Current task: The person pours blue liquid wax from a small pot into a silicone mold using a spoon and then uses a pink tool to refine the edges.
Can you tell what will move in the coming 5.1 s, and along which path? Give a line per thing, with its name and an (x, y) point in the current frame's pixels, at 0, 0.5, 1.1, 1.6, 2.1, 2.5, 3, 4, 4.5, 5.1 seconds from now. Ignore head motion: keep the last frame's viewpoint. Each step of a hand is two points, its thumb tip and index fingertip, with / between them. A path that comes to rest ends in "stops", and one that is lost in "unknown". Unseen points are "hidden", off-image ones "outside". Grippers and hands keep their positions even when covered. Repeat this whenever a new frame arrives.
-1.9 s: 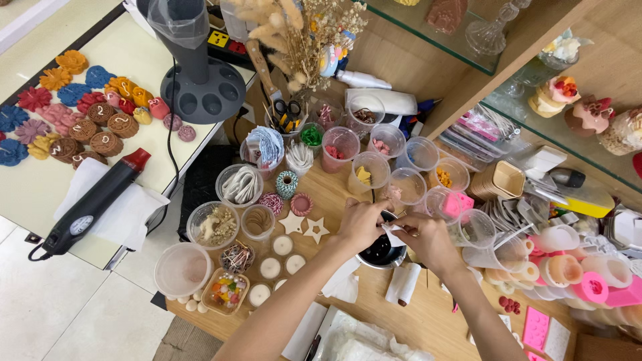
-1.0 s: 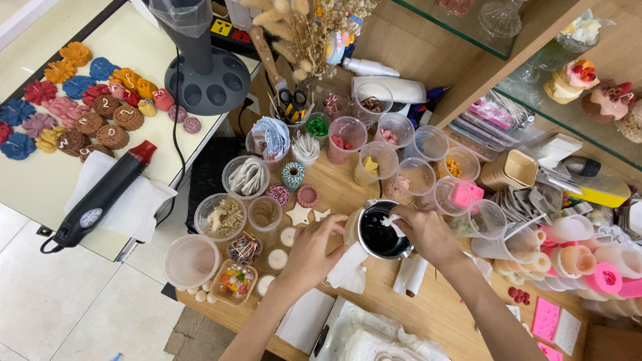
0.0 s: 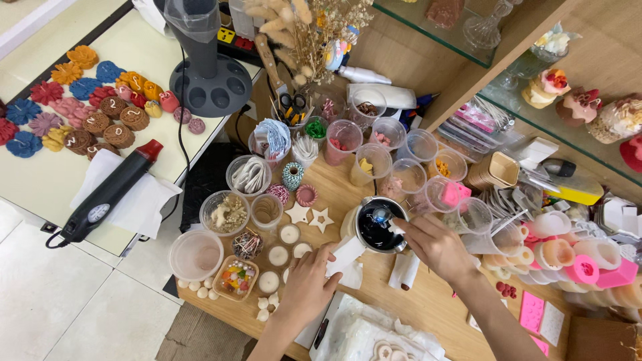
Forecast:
metal spoon with tissue-wrapped handle: (386, 221) (389, 241) (398, 221) (397, 223) (398, 225) (399, 225) (400, 225) (396, 222) (410, 223) (398, 233)
left hand: (337, 277)/(334, 247) (345, 246)/(334, 231) (365, 241)/(363, 261) (363, 246)/(356, 249) (351, 242)/(363, 271) (359, 254)/(365, 259) (358, 243)/(368, 248) (369, 260)/(379, 262) stops
right hand: (406, 236)/(397, 220) (407, 255)/(396, 232) (410, 223)/(408, 212) (408, 227)/(404, 216) (409, 228)/(404, 216) (410, 227)/(405, 216) (411, 227)/(406, 217) (418, 227)/(412, 215) (439, 225)/(437, 220) (424, 238)/(421, 235)

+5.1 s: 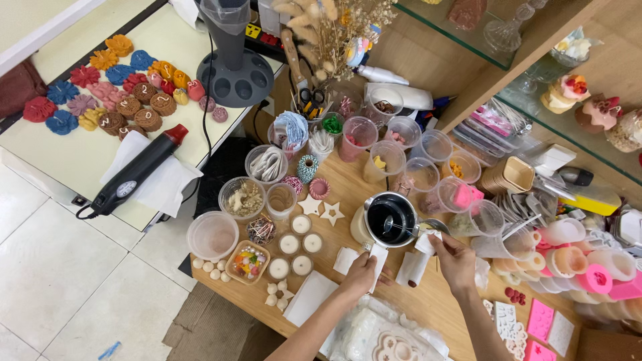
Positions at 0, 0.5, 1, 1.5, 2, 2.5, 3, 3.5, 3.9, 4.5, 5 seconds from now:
right hand: (432, 236)/(430, 233) (437, 236)/(435, 232) (432, 238)/(428, 232) (434, 231)/(435, 219) (428, 234)/(429, 224) (426, 238)/(432, 232) (432, 243)/(431, 233) (427, 253)/(424, 241) (439, 258)/(432, 244) (429, 220)/(429, 212) (421, 233)/(418, 221)

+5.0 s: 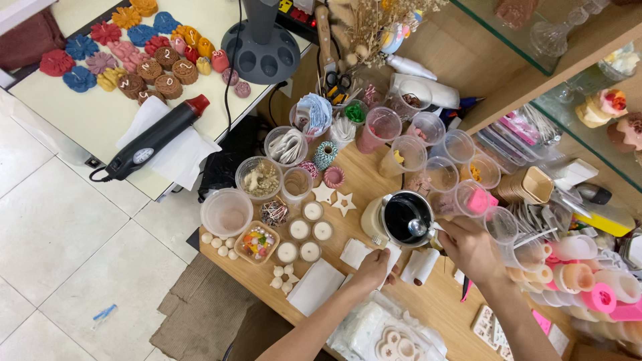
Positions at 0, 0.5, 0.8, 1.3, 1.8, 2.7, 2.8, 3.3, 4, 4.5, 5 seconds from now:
small steel pot with white handle: (406, 219) (406, 218) (406, 218) (405, 218) (406, 220) (407, 218) (406, 218) (409, 226) (427, 236) (421, 309) (417, 329)
metal spoon with tissue-wrapped handle: (422, 228) (421, 225) (420, 228) (419, 226) (424, 225) (423, 224) (424, 225) (427, 224) (456, 236) (455, 321) (454, 343)
left hand: (386, 249)/(394, 261) (386, 249)/(393, 261) (386, 249)/(394, 261) (387, 248)/(394, 261) (387, 250)/(394, 262) (386, 250)/(394, 261) (386, 248)/(394, 260) (390, 262)/(396, 270) (398, 259)/(394, 284) (383, 337)/outside (378, 357)/outside
right hand: (440, 234)/(438, 222) (441, 233)/(437, 220) (441, 234)/(440, 223) (441, 232)/(441, 220) (447, 231)/(447, 219) (455, 234)/(454, 223) (455, 235)/(454, 223) (436, 233)/(437, 220) (472, 248)/(475, 237) (467, 335)/(477, 323) (475, 359)/(482, 348)

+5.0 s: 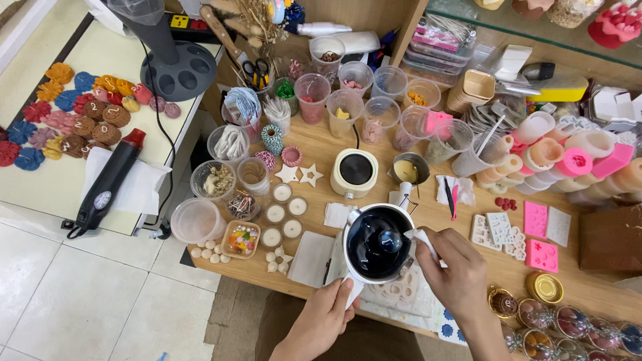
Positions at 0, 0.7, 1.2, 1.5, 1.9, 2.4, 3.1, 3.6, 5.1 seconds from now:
small steel pot with white handle: (378, 244) (374, 251) (361, 242) (360, 242) (360, 242) (361, 243) (366, 244) (379, 251) (363, 239)
metal spoon with tissue-wrapped handle: (399, 238) (406, 258) (416, 269) (412, 271) (413, 272) (406, 276) (416, 269) (400, 255) (411, 268)
left hand: (350, 280)/(353, 308) (346, 285)/(345, 309) (335, 278)/(339, 298) (335, 277)/(337, 300) (334, 277)/(336, 300) (335, 276)/(337, 297) (340, 278)/(340, 299) (350, 286)/(351, 303) (337, 274)/(339, 295)
right hand: (420, 243)/(421, 231) (437, 265)/(438, 253) (444, 284)/(447, 274) (433, 294)/(434, 280) (429, 308)/(424, 294) (417, 320)/(411, 301) (450, 295)/(445, 285) (418, 273)/(418, 258) (429, 293)/(428, 281)

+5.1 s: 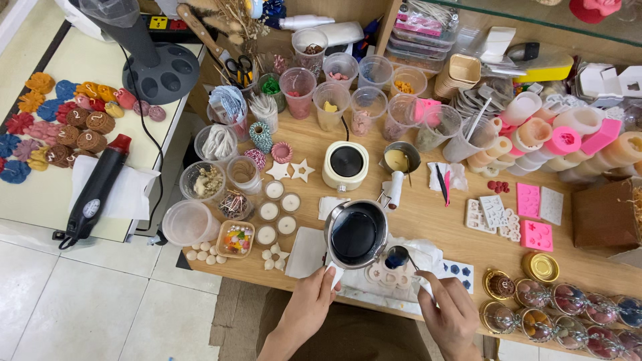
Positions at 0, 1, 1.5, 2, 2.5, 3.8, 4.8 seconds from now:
small steel pot with white handle: (357, 234) (357, 237) (374, 243) (376, 246) (376, 246) (355, 234) (356, 234)
metal spoon with tissue-wrapped handle: (406, 260) (410, 262) (394, 241) (396, 242) (396, 243) (405, 261) (412, 258)
left hand: (333, 270)/(336, 291) (333, 273)/(334, 295) (348, 278)/(347, 299) (349, 280)/(350, 297) (348, 280)/(348, 296) (330, 268)/(331, 289) (332, 267)/(333, 289)
right hand: (425, 283)/(424, 272) (443, 288)/(438, 277) (415, 258)/(415, 243) (420, 256)/(420, 244) (420, 254)/(424, 245) (424, 290)/(421, 277) (451, 282)/(449, 268)

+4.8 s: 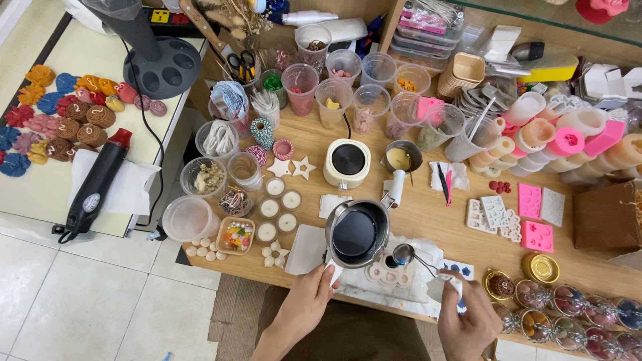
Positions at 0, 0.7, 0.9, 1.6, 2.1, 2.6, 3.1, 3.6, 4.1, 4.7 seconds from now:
small steel pot with white handle: (357, 233) (377, 242) (378, 242) (376, 240) (357, 232) (345, 227) (345, 229) (344, 228) (344, 229) (349, 230)
metal spoon with tissue-wrapped handle: (413, 258) (394, 241) (396, 242) (401, 242) (398, 243) (394, 255) (393, 257) (391, 260) (390, 265) (399, 256)
left hand: (333, 265)/(333, 288) (348, 277)/(345, 298) (349, 277)/(347, 294) (348, 273)/(346, 293) (332, 267)/(334, 287) (322, 265)/(324, 284) (321, 265)/(323, 285) (320, 264)/(323, 285) (321, 265)/(323, 285) (325, 267)/(326, 286)
right hand: (452, 282)/(450, 268) (417, 261)/(415, 247) (419, 260)/(419, 248) (436, 254)/(440, 244) (431, 254)/(435, 246) (424, 272)/(426, 260) (417, 277)/(415, 264) (407, 287)/(404, 275) (400, 303)/(395, 285) (431, 283)/(427, 270)

